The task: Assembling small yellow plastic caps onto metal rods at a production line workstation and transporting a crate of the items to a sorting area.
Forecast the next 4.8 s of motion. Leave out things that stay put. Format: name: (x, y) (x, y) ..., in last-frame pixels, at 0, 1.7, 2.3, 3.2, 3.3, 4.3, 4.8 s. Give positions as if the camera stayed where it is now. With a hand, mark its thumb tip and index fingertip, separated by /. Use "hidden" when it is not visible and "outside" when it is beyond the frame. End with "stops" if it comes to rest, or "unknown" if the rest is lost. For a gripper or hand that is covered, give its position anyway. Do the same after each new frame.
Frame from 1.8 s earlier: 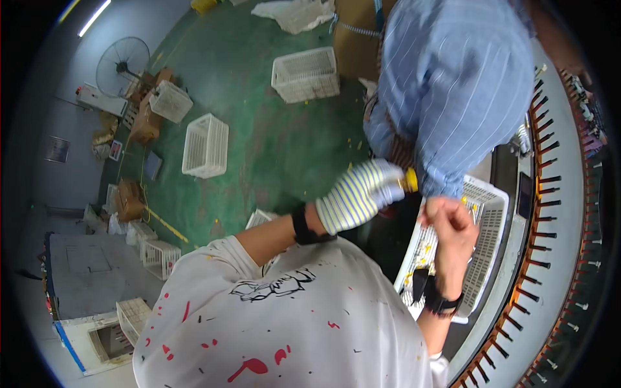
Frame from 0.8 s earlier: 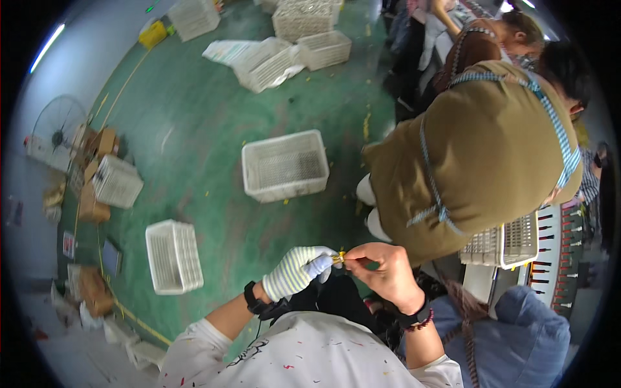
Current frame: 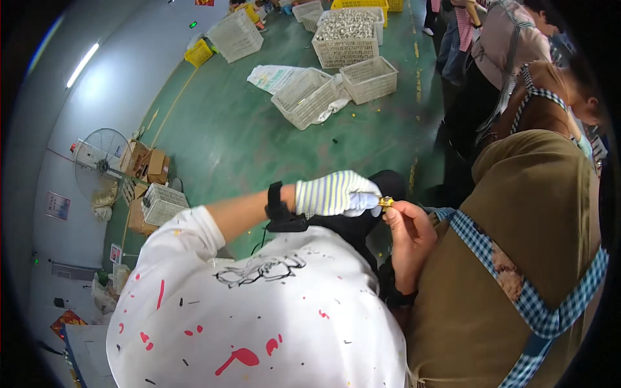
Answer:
gold and silver metal tube: (383, 202) (488, 62) (535, 104) (560, 178) (559, 177) (557, 154) (557, 154)
yellow tape piece: (388, 202) (492, 109) (505, 156) hidden hidden hidden hidden
left hand: (376, 202)/(373, 211) (488, 61)/(486, 74) (533, 111)/(532, 118) (555, 184)/(556, 185) (556, 185)/(556, 185) (515, 213)/(514, 217) (504, 233)/(502, 234)
right hand: (390, 212)/(392, 208) (499, 80)/(499, 81) (520, 126)/(523, 124) (518, 155)/(522, 153) (517, 155)/(522, 153) (512, 168)/(516, 166) (500, 253)/(499, 259)

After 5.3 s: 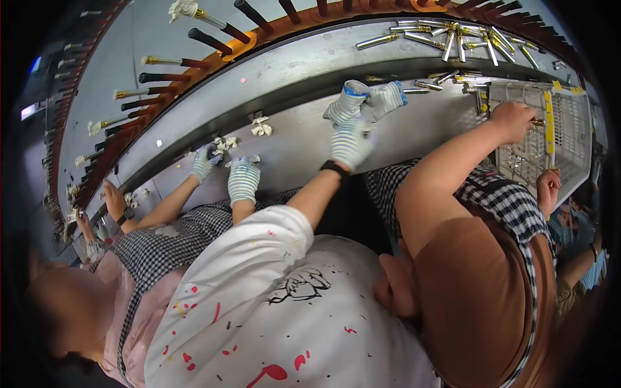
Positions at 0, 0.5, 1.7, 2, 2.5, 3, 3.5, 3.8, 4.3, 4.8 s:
gold and silver metal tube: hidden hidden (401, 22) (365, 79) (393, 107) stops
gold and silver metal tube: hidden hidden hidden hidden hidden hidden hidden (462, 84) (436, 48) (423, 53)
left hand: (372, 130)/(366, 128) (387, 68)/(386, 59) (409, 39)/(417, 30) (370, 87)/(372, 79) (534, 121)/(538, 114) (530, 137)/(530, 131) (503, 117)/(502, 109) (483, 91)/(482, 82) (448, 53)/(448, 41) (433, 52)/(428, 45)
right hand: (505, 101)/(509, 103) (409, 246)/(404, 232) (394, 219)/(406, 186) (380, 226)/(392, 192) (400, 221)/(402, 192) (433, 225)/(438, 211) (478, 199)/(477, 181) (511, 131)/(510, 116) (469, 47)/(470, 43) (450, 51)/(449, 48)

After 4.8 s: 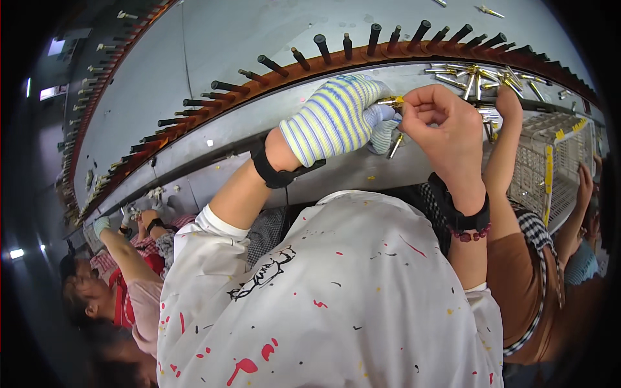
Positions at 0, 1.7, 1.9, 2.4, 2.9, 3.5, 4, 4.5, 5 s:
gold and silver metal tube: (390, 102) (322, 41) hidden hidden hidden hidden hidden hidden hidden
gold and silver metal tube: hidden hidden hidden (497, 87) (508, 145) (468, 117) (525, 145) (533, 149) (496, 133)
white plastic crate with yellow tape on its rim: (548, 165) (548, 165) (548, 165) (548, 165) (548, 165) (548, 165) (548, 165) (548, 165) (536, 152)
left hand: (385, 111)/(385, 98) (488, 106)/(488, 102) (477, 90)/(478, 90) (487, 90)/(484, 88) (505, 147)/(500, 148) (462, 116)/(456, 110) (521, 147)/(522, 145) (530, 151)/(531, 155) (522, 144)/(522, 150)
right hand: (411, 109)/(411, 104) (473, 209)/(481, 195) (477, 211)/(485, 198) (469, 192)/(482, 180) (509, 147)/(519, 138) (469, 115)/(473, 102) (514, 148)/(515, 149) (539, 153)/(539, 161) (531, 155)/(529, 155)

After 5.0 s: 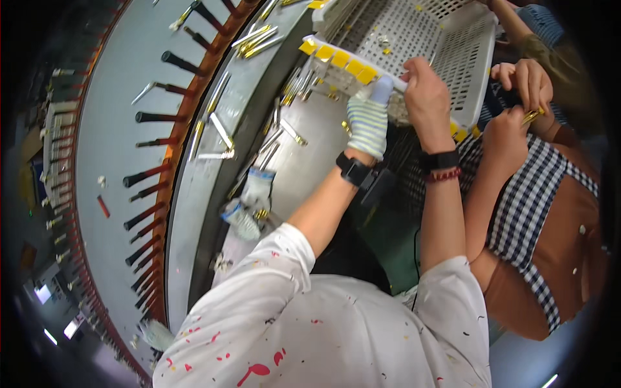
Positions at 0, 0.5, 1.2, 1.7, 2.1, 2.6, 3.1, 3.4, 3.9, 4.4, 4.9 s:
gold and silver metal tube: (346, 127) (231, 196) (152, 349) (168, 327) (102, 175) (123, 200) (123, 200) hidden hidden hidden hidden
gold and silver metal tube: hidden hidden hidden hidden hidden hidden (488, 237) (88, 272) (157, 244) (193, 257) (226, 247)
gold and silver metal tube: hidden hidden hidden hidden hidden hidden (436, 175) (138, 311) (151, 318) (178, 288) (192, 278)
white plastic crate with yellow tape on its rim: (408, 53) (485, 37) stops
left hand: (387, 79)/(395, 83) (253, 189)/(250, 161) (174, 300)/(156, 266) (181, 308)/(169, 280) (129, 149)/(113, 138) (204, 197)/(176, 177) (469, 185)/(472, 116) (245, 383)/(150, 266) (174, 334)/(177, 293) (201, 299)/(191, 272) (219, 288)/(221, 266)
right hand: (409, 71)/(405, 70) (233, 190)/(221, 176) (169, 325)/(154, 309) (185, 261)/(190, 263) (307, 181)/(300, 174) (481, 157)/(479, 156) (485, 163)/(463, 102) (460, 369)/(509, 380) (184, 372)/(156, 358) (196, 300)/(191, 294) (218, 262)/(223, 258)

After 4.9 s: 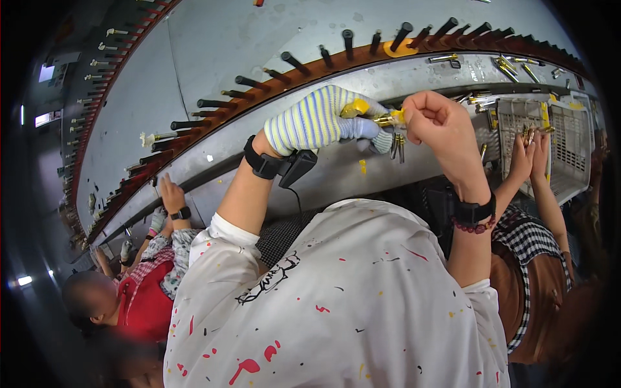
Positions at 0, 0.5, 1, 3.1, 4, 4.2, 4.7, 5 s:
gold and silver metal tube: (386, 119) (409, 108) (363, 42) (176, 136) hidden hidden hidden hidden
gold and silver metal tube: (351, 110) (378, 95) (337, 54) (380, 21) (346, 33) stops
rose-gold metal tube: hidden hidden hidden hidden (539, 223) (555, 192) (510, 87) (496, 76)
gold and silver metal tube: hidden hidden hidden hidden (495, 197) (520, 151) (480, 78) (461, 70)
left hand: (379, 129)/(379, 123) (401, 119)/(408, 114) (377, 63)/(380, 60) (402, 28)/(406, 20) (507, 202)/(516, 186) (531, 181)/(527, 172) (496, 94)/(500, 86) (480, 82)/(481, 86)
right hand: (405, 113)/(403, 116) (438, 107)/(430, 100) (441, 114)/(438, 109) (427, 154)/(429, 148) (483, 241)/(483, 248) (495, 228)/(497, 236) (532, 118)/(532, 111) (507, 81)/(506, 76)

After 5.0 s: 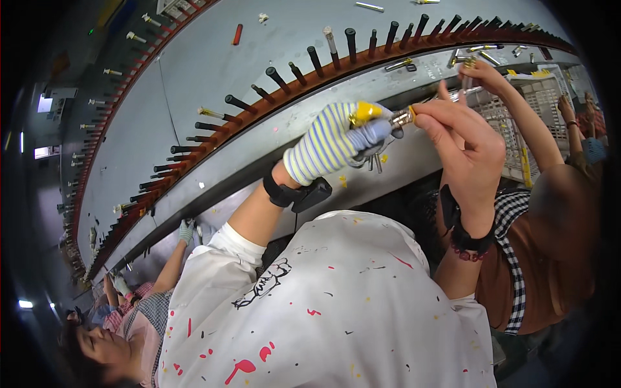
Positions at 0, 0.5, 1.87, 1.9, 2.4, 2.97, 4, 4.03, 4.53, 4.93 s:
rose-gold metal tube: (401, 117) (401, 100) (364, 33) (364, 33) (364, 33) (364, 33) (364, 33) (364, 33) hidden hidden
gold and silver metal tube: (360, 115) (359, 101) (402, 87) (402, 89) (412, 115) (404, 127) (350, 59) (349, 53) (279, 93) hidden
left hand: (389, 127)/(397, 129) (387, 109)/(388, 110) (408, 90)/(405, 77) (411, 94)/(407, 80) (428, 123)/(424, 124) (404, 118)/(394, 149) (371, 76)/(371, 69) (366, 65)/(366, 58) (372, 53)/(364, 39) (366, 133)/(367, 123)
right hand: (432, 118)/(431, 110) (418, 99)/(415, 99) (446, 88)/(443, 80) (446, 88)/(443, 80) (440, 110)/(431, 91) (433, 127)/(433, 123) (411, 166)/(411, 157) (406, 168)/(405, 160) (384, 202)/(383, 195) (405, 198)/(403, 192)

